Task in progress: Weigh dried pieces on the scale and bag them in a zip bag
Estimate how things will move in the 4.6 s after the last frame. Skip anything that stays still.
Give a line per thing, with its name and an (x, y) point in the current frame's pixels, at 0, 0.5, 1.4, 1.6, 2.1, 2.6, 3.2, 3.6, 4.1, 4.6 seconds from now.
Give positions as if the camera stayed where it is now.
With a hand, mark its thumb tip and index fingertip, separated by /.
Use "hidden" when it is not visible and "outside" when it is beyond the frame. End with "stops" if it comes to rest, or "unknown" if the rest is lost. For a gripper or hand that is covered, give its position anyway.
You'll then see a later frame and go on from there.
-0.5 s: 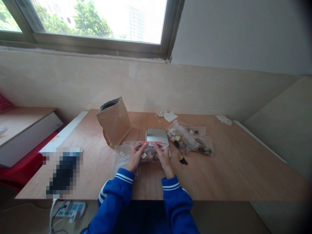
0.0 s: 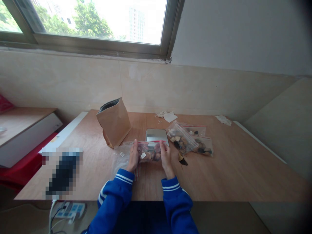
filled clear zip bag with red seal: (149, 152) (150, 152) (203, 151) stops
tan and black dried pieces: (183, 160) (183, 160) (183, 160) (183, 160) (182, 161) (173, 143) (158, 137) stops
brown kraft paper pouch: (114, 123) (114, 123) (114, 123) (114, 123) (114, 123) (114, 123) (114, 123) (114, 123) (119, 122) (131, 137)
left hand: (137, 140)/(146, 147) (134, 138)/(144, 146) (134, 139)/(143, 148) (134, 139)/(143, 148) (135, 139)/(144, 149) (136, 139)/(144, 149) (138, 140)/(147, 150) (118, 132)/(120, 128) (111, 111)/(115, 118) (118, 144)/(114, 142)
right hand: (161, 141)/(156, 148) (166, 140)/(161, 149) (222, 143)/(219, 145) (206, 149)/(217, 145) (183, 153)/(183, 148) (171, 144)/(170, 139) (173, 137)/(167, 130) (174, 137)/(169, 130) (153, 144)/(144, 136) (134, 149)/(128, 144)

